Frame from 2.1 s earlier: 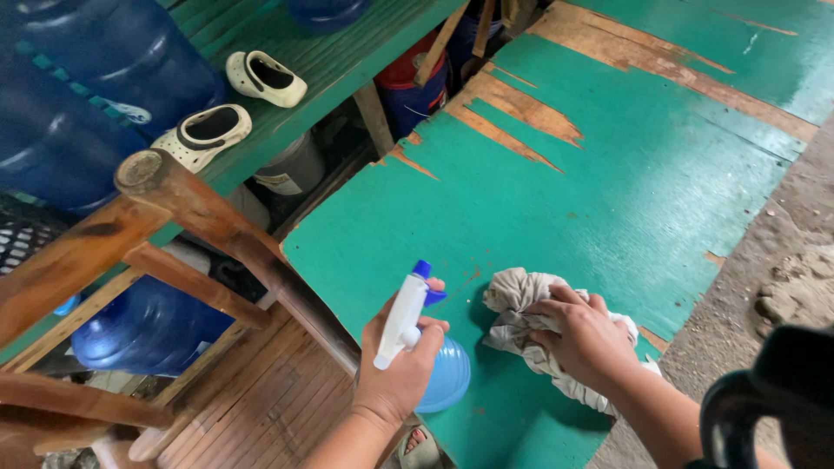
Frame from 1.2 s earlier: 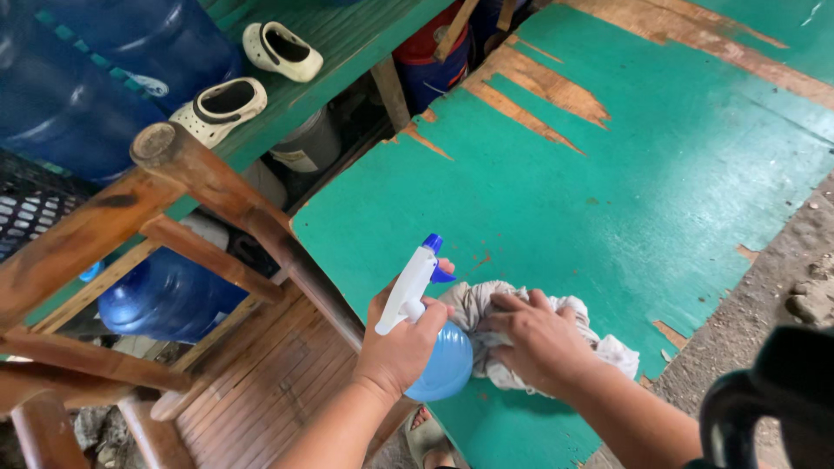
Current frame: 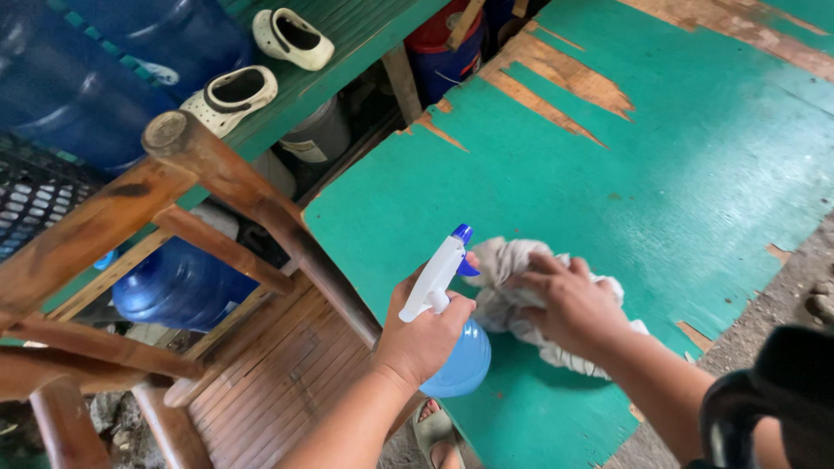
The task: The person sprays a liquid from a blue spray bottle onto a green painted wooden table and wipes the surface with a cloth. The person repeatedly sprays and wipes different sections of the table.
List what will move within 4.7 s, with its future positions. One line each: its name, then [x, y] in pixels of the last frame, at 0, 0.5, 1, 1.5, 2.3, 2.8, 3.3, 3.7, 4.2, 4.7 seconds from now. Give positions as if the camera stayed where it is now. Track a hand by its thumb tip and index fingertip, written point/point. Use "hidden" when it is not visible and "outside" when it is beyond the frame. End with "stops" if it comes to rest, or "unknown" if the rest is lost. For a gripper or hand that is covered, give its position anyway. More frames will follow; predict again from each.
blue spray bottle with white trigger head: [447, 315] [448, 323] [452, 322] [457, 324] [463, 321] [484, 321] [476, 325] [468, 327] [467, 328] [453, 335]
crumpled off-white cloth: [545, 302] [550, 299] [546, 310] [552, 311] [573, 298] [560, 350] [576, 308] [573, 321] [555, 332] [591, 299]
left hand: [466, 300]/[475, 270] [463, 307]/[474, 276] [475, 305]/[482, 273] [475, 306]/[486, 273] [478, 303]/[493, 267] [501, 304]/[521, 270] [492, 310]/[506, 272] [483, 307]/[501, 274] [485, 311]/[501, 277] [468, 318]/[483, 279]
right hand: [529, 321]/[507, 285] [524, 327]/[507, 292] [526, 327]/[504, 291] [520, 349]/[514, 295] [551, 312]/[546, 270] [532, 376]/[508, 331] [554, 315]/[550, 273] [547, 339]/[541, 289] [536, 348]/[517, 305] [566, 303]/[566, 266]

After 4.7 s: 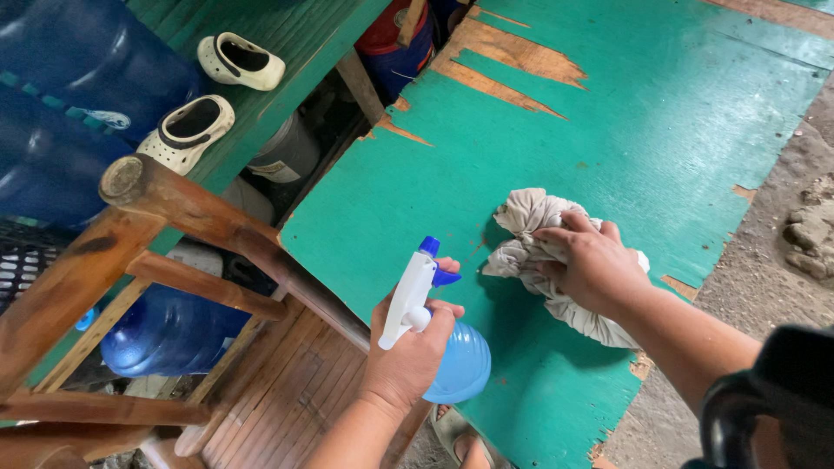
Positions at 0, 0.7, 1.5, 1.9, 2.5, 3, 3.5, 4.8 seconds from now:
crumpled off-white cloth: [564, 263] [531, 337] [544, 256] [527, 304] [568, 240] [618, 226] [509, 346] [551, 295]
left hand: [444, 307]/[451, 266] [446, 308]/[457, 274] [433, 303]/[438, 265] [449, 297]/[453, 286] [437, 298]/[447, 263] [435, 299]/[439, 265] [443, 315]/[451, 279] [448, 313]/[452, 276]
right hand: [541, 271]/[535, 236] [509, 362]/[481, 329] [522, 269]/[518, 233] [509, 335]/[479, 299] [548, 243]/[546, 211] [600, 214]/[614, 184] [482, 377]/[466, 321] [527, 316]/[511, 276]

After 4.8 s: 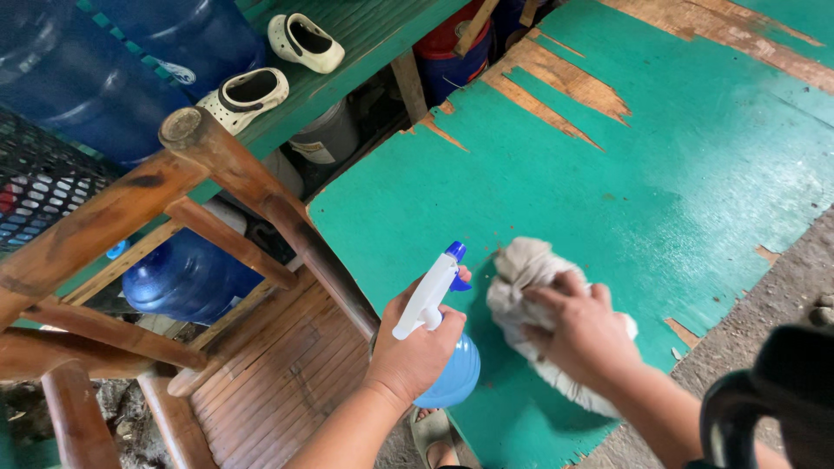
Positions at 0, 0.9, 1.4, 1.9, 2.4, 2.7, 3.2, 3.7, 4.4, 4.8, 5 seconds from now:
blue spray bottle with white trigger head: [438, 330] [431, 328] [436, 330] [437, 329] [453, 312] [469, 275] [465, 280] [463, 294] [448, 319] [426, 319] [415, 324]
crumpled off-white cloth: [558, 323] [669, 274] [534, 336] [664, 289] [641, 285] [557, 278] [663, 256] [663, 306] [537, 347] [639, 278] [654, 251]
left hand: [452, 314]/[464, 280] [449, 315]/[459, 281] [452, 313]/[470, 281] [452, 314]/[466, 282] [471, 295]/[486, 266] [482, 263]/[493, 229] [480, 263]/[486, 228] [485, 278]/[494, 246] [465, 300]/[482, 268] [436, 299]/[444, 267] [424, 305]/[427, 272]
right hand: [529, 339]/[523, 296] [653, 255]/[680, 231] [509, 350]/[505, 305] [652, 267]/[681, 244] [618, 263]/[640, 235] [524, 323]/[527, 263] [638, 254]/[667, 212] [637, 295]/[673, 262] [501, 352]/[506, 296] [616, 263]/[651, 227] [631, 230]/[669, 202]

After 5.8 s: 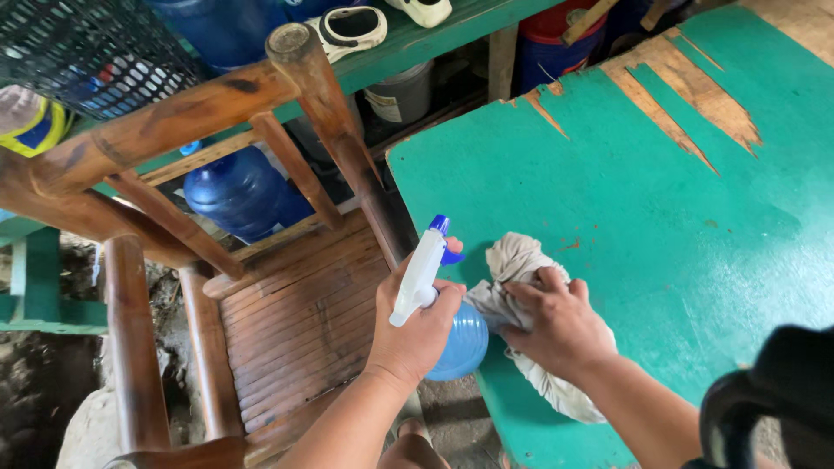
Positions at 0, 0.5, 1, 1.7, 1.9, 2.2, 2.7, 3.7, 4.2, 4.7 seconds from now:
blue spray bottle with white trigger head: [438, 302] [338, 305] [309, 304] [366, 269] [378, 269] [369, 268] [349, 257] [341, 246] stops
crumpled off-white cloth: [538, 320] [489, 338] [504, 311] [589, 282] [589, 287] [579, 316] [571, 333] [556, 337] [555, 322] [582, 283]
left hand: [458, 287]/[457, 249] [355, 293]/[376, 259] [327, 296]/[345, 264] [392, 237]/[404, 231] [404, 234]/[411, 231] [398, 236]/[408, 232] [387, 226]/[395, 227] [376, 221]/[383, 223] [368, 227]/[378, 230] [363, 225]/[373, 225]
right hand: [507, 337]/[506, 284] [459, 342]/[475, 300] [481, 298]/[510, 262] [570, 268]/[609, 244] [568, 266]/[607, 243] [563, 295]/[602, 272] [550, 313]/[590, 290] [536, 309]/[578, 288] [539, 295]/[580, 274] [558, 258]/[598, 238]

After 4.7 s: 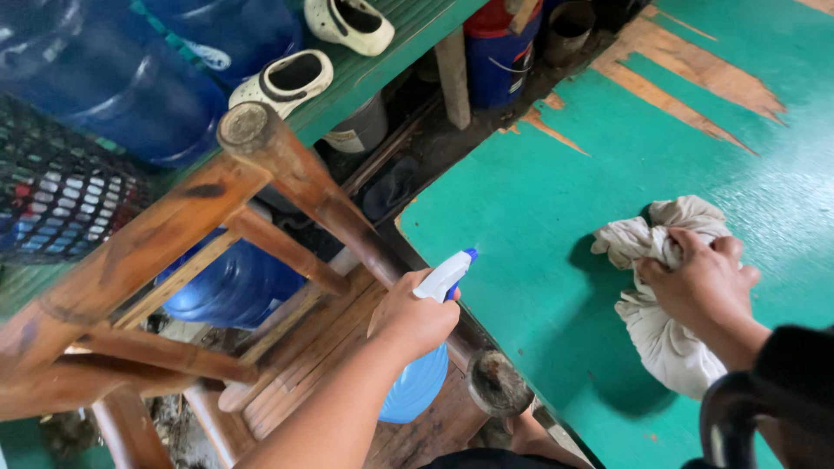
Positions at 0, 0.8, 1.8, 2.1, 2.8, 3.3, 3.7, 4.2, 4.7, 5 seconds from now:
blue spray bottle with white trigger head: [422, 339] [380, 334] [430, 356] [428, 353] [406, 318] [400, 319] [420, 323] [459, 256] [467, 239] [462, 235]
crumpled off-white cloth: [674, 287] [514, 201] [564, 341] [549, 314] [487, 238] [465, 215] [513, 246] [609, 291] [583, 218] [558, 180]
left hand: [445, 304]/[450, 297] [391, 315]/[391, 276] [446, 342]/[456, 302] [442, 339]/[449, 301] [419, 303]/[421, 270] [413, 306]/[415, 268] [439, 310]/[441, 269] [475, 223]/[457, 186] [494, 227]/[468, 183] [483, 227]/[468, 180]
right hand: [639, 267]/[669, 234] [484, 205]/[487, 173] [534, 365]/[521, 317] [514, 333]/[503, 290] [453, 251]/[443, 218] [435, 224]/[424, 192] [490, 260]/[482, 225] [577, 289]/[582, 252] [548, 220]/[545, 184] [526, 183]/[522, 150]

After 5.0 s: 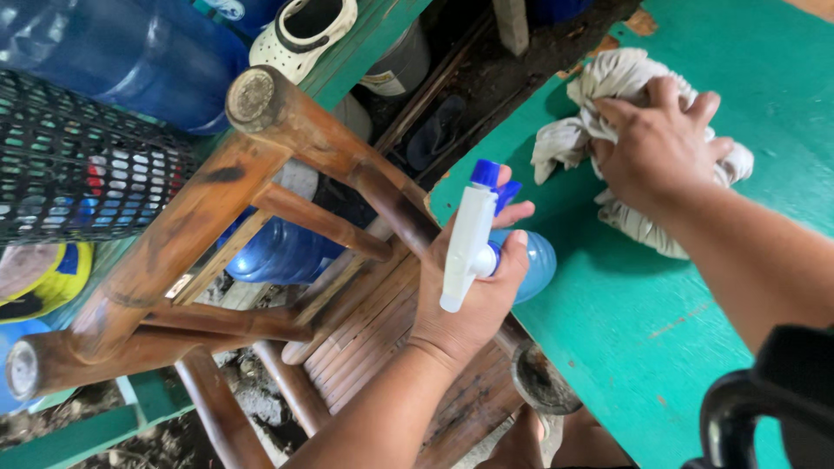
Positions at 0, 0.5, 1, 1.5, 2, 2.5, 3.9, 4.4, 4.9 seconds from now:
blue spray bottle with white trigger head: [493, 244] [503, 256] [510, 251] [525, 241] [528, 239] [526, 248] [530, 235] [517, 251] [519, 250]
crumpled off-white cloth: [641, 147] [649, 167] [709, 295] [708, 196] [687, 122] [695, 243] [710, 155] [699, 342] [741, 222]
left hand: [521, 234]/[504, 171] [530, 247]/[518, 181] [541, 244]/[521, 194] [557, 234]/[530, 167] [560, 229]/[539, 171] [556, 238]/[534, 175] [563, 204]/[549, 152] [551, 231]/[550, 185] [554, 232]/[555, 186]
right hand: [595, 152]/[594, 105] [604, 176]/[606, 129] [661, 296]/[675, 246] [655, 188]/[667, 142] [634, 128]/[640, 79] [646, 264]/[653, 213] [651, 171]/[651, 117] [655, 370]/[655, 313] [684, 223]/[704, 177]

